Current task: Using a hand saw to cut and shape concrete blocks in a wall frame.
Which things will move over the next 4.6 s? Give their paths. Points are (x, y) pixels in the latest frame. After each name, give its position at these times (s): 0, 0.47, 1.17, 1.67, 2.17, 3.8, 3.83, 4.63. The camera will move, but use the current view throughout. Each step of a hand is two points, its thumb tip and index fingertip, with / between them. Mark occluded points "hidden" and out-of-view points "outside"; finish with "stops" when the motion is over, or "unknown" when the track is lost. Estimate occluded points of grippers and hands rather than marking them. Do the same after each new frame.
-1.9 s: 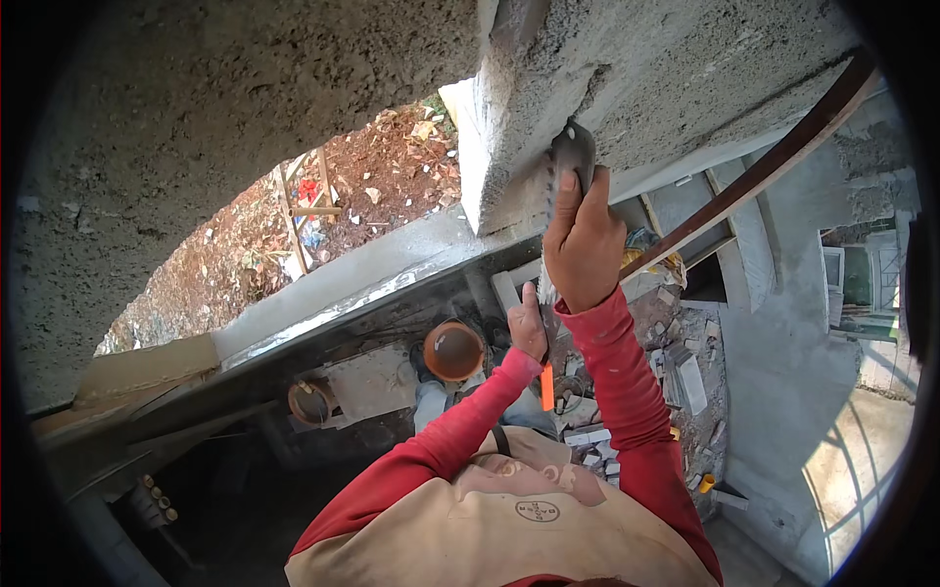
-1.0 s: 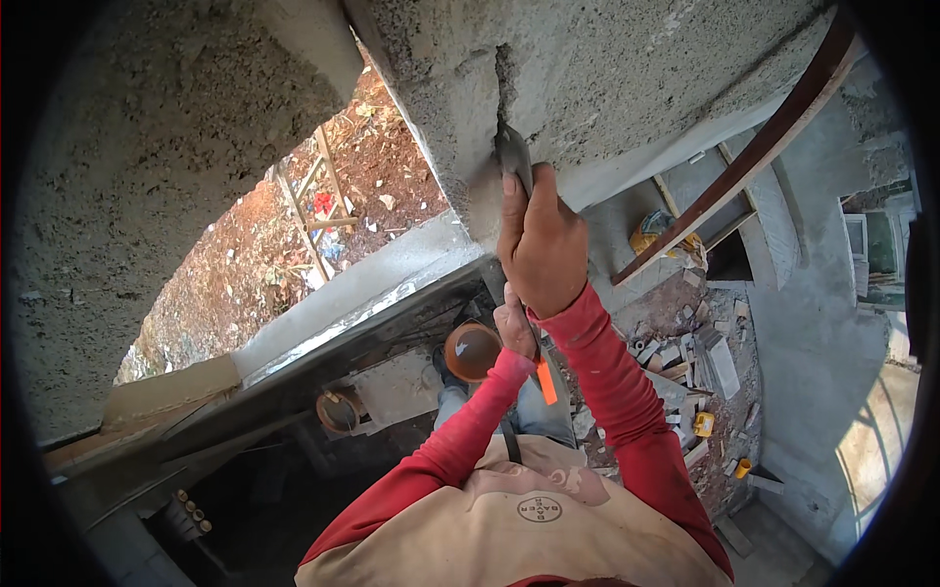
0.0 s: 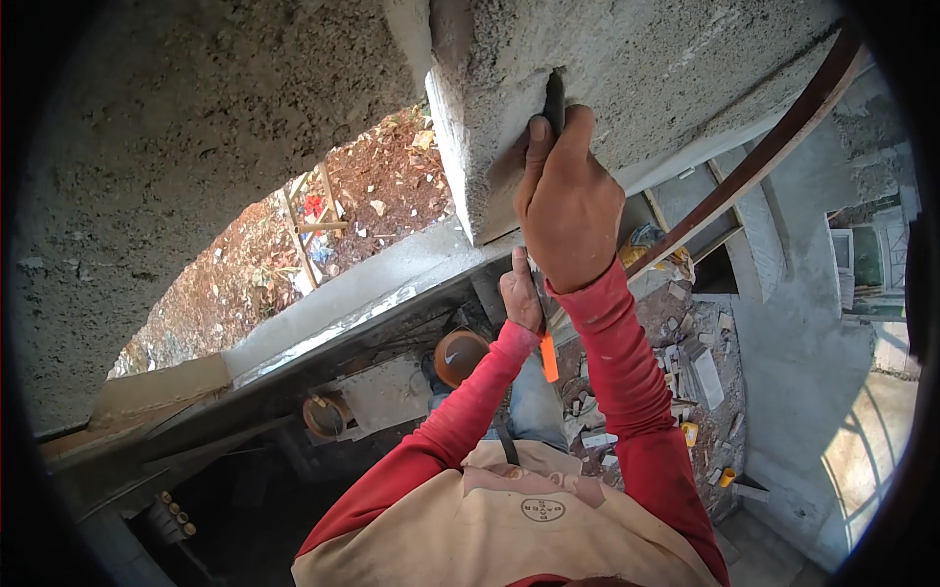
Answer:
hand saw with orange handle: (539, 279) (549, 309) (575, 260) (576, 270) (563, 301) (571, 310) (570, 314) (536, 297)
left hand: (516, 254)/(542, 285) (519, 296)/(550, 321) (546, 248)/(565, 286) (548, 272)/(571, 308) (539, 297)/(559, 328) (542, 301)/(573, 332) (538, 300)/(572, 328) (558, 318)/(538, 294)
right hand: (538, 129)/(560, 131) (552, 207)/(570, 208) (584, 127)/(606, 136) (575, 142)/(595, 142) (554, 174)/(579, 168) (541, 182)/(570, 171) (539, 200)/(569, 183) (586, 441)/(598, 422)

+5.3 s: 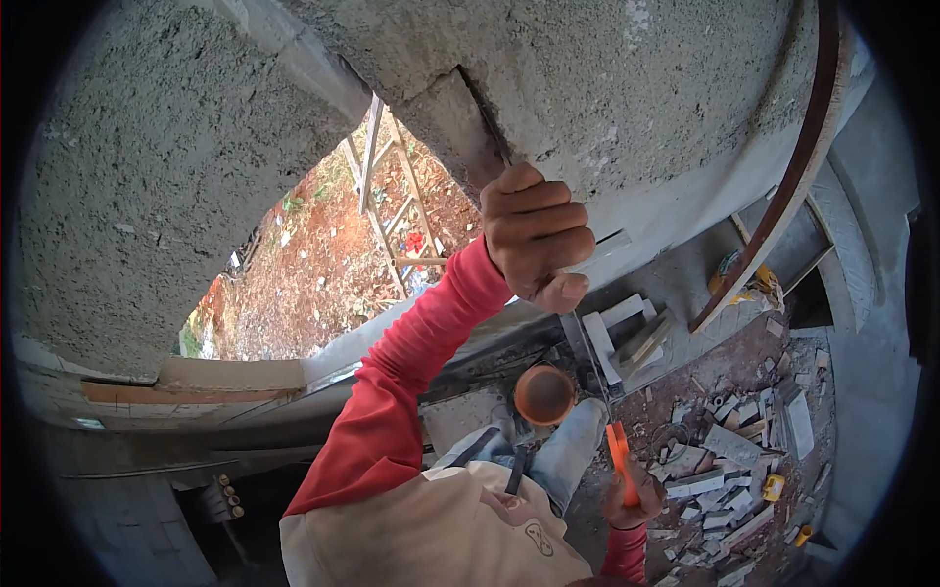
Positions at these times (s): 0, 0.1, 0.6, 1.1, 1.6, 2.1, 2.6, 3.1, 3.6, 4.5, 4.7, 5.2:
hand saw with orange handle: (577, 323) (578, 332) (592, 349) (597, 340) (572, 348) (593, 345) (589, 341) (583, 351) (586, 343) (564, 298) (568, 316) (572, 301)
left hand: (596, 282)/(552, 248) (606, 289)/(557, 263) (605, 286)/(572, 279) (610, 269)/(567, 258) (589, 293)/(551, 269) (607, 308)/(565, 284) (604, 305)/(562, 260) (616, 333)/(572, 293) (606, 298)/(562, 264) (600, 291)/(554, 246) (586, 268)/(545, 250) (591, 272)/(546, 240)
right hand: (618, 474)/(628, 456) (617, 486)/(628, 469) (625, 500)/(639, 482) (620, 494)/(635, 476) (617, 507)/(632, 489) (621, 509)/(637, 493) (620, 497)/(632, 481) (620, 496)/(633, 481) (616, 490)/(629, 472) (598, 414)/(610, 396) (604, 445)/(616, 425) (597, 415)/(608, 397)

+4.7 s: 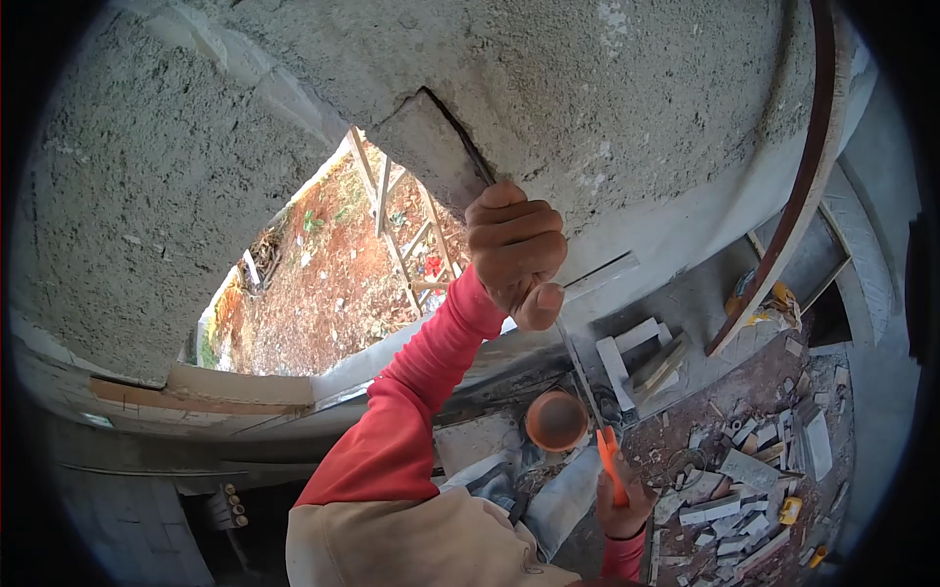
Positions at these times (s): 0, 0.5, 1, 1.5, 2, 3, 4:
hand saw with orange handle: (566, 340) (571, 325) (584, 348) (634, 398) (613, 421) (638, 458) (577, 381)
left hand: (571, 291)/(535, 271) (576, 294)/(535, 261) (575, 284)/(544, 268) (428, 263)/(467, 222) (409, 150)/(431, 113) (480, 121)/(423, 98) (441, 130)/(396, 118)
right hand: (606, 473)/(618, 453) (600, 442)/(612, 423) (626, 504)/(640, 486) outside outside/(674, 575) outside (586, 549)/(648, 503)

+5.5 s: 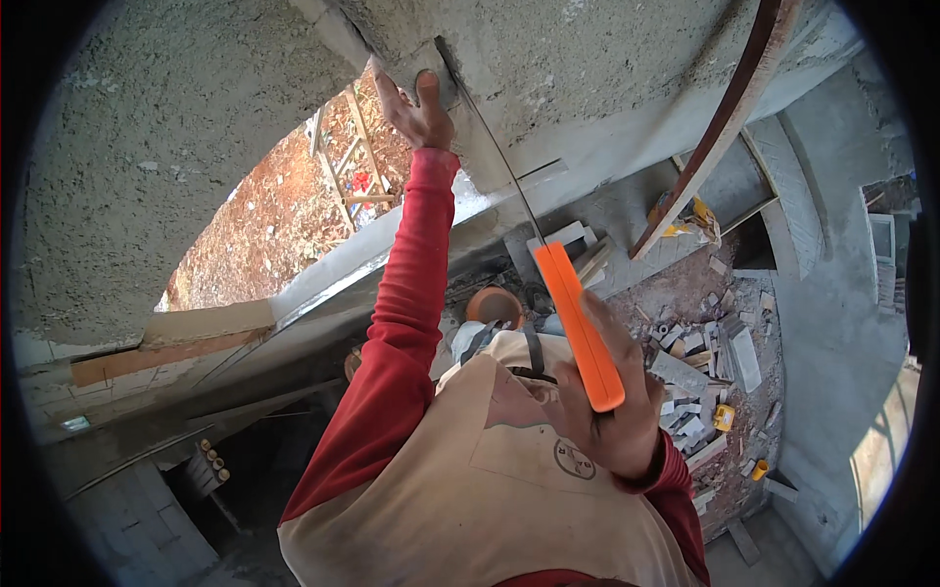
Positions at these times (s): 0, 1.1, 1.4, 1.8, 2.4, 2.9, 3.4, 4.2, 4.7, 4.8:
hand saw with orange handle: (535, 227) (511, 188) (494, 138) (494, 135) (523, 215) (540, 251) (527, 229) (526, 232) (534, 245) (510, 202)
right hand: (546, 333)/(583, 263) (537, 272)/(549, 214) (518, 223)/(530, 152) (517, 220)/(528, 155) (551, 304)/(558, 253) (571, 351)/(580, 300) (558, 326)/(567, 279) (558, 341)/(570, 287) (564, 335)/(572, 286) (533, 269)/(542, 217)

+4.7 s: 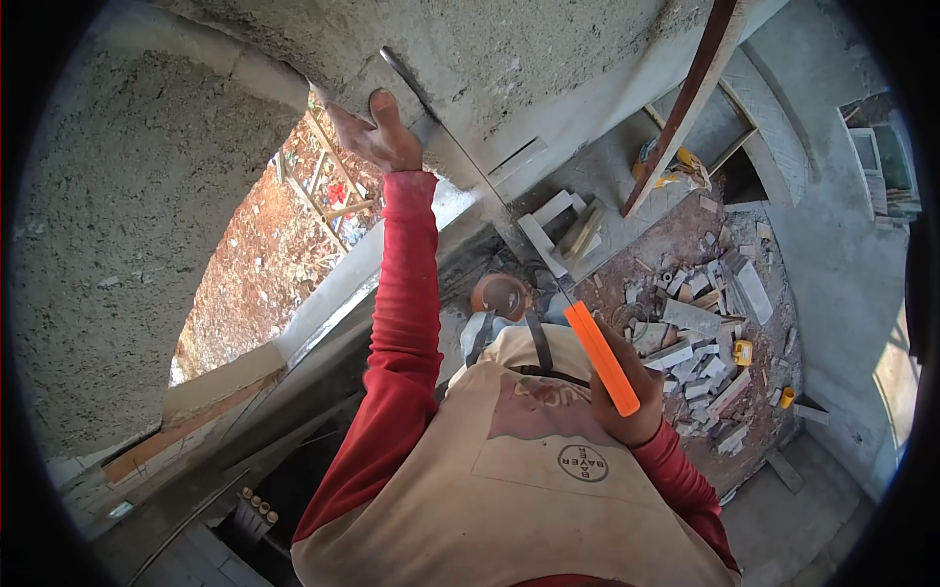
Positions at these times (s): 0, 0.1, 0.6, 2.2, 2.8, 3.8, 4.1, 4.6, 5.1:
hand saw with orange handle: (535, 249) (501, 208) (482, 165) (508, 216) (513, 217) (510, 229) (528, 258) (522, 253) (517, 231)
left hand: (376, 100)/(324, 80) (381, 98)/(328, 75) (386, 93)/(330, 71) (389, 102)/(324, 81) (384, 94)/(331, 74) (397, 90)/(330, 69) (386, 91)/(321, 71) stops
right hand: (582, 334)/(583, 287) (537, 272)/(537, 218) (525, 245)/(525, 192) (554, 296)/(554, 249) (559, 294)/(557, 254) (549, 330)/(572, 271) (567, 363)/(596, 312) (556, 343)/(579, 301) (544, 302)/(557, 258)

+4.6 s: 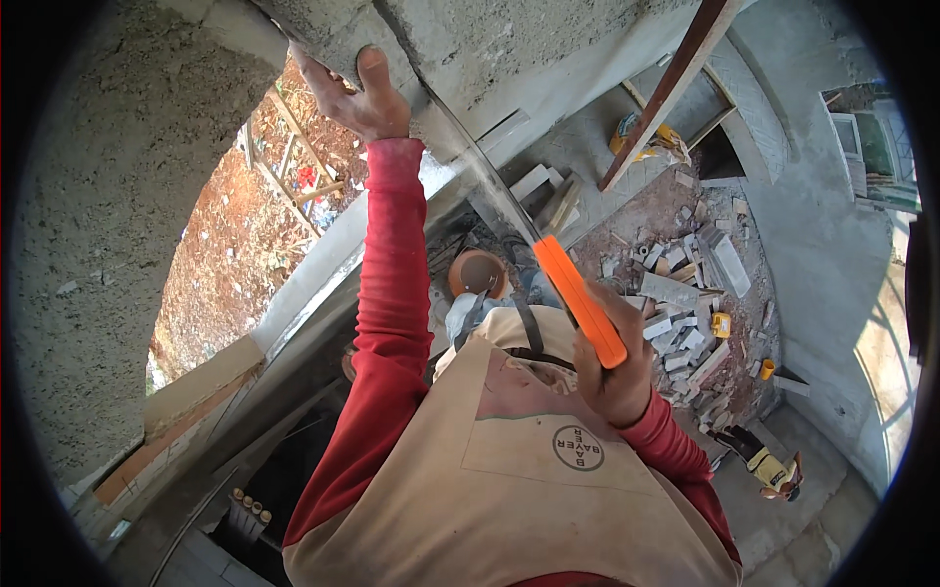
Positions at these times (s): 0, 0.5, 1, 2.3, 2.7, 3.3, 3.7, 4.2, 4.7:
hand saw with orange handle: (526, 223) (519, 200) (501, 172) (536, 234) (513, 198) (527, 229) (524, 217) (529, 229) (528, 227)
left hand: (375, 54)/(294, 35) (378, 50)/(300, 32) (381, 51)/(297, 28) (373, 49)/(300, 35) (379, 55)/(305, 29) (372, 57)/(288, 37) (380, 56)/(303, 33) (372, 57)/(322, 24) (377, 56)/(298, 33)
right hand: (563, 319)/(589, 273) (548, 276)/(563, 229) (527, 238)/(534, 189) (571, 305)/(578, 264) (539, 259)/(546, 215) (577, 311)/(579, 272) (567, 300)/(575, 262) (570, 308)/(577, 269) (564, 300)/(572, 260)

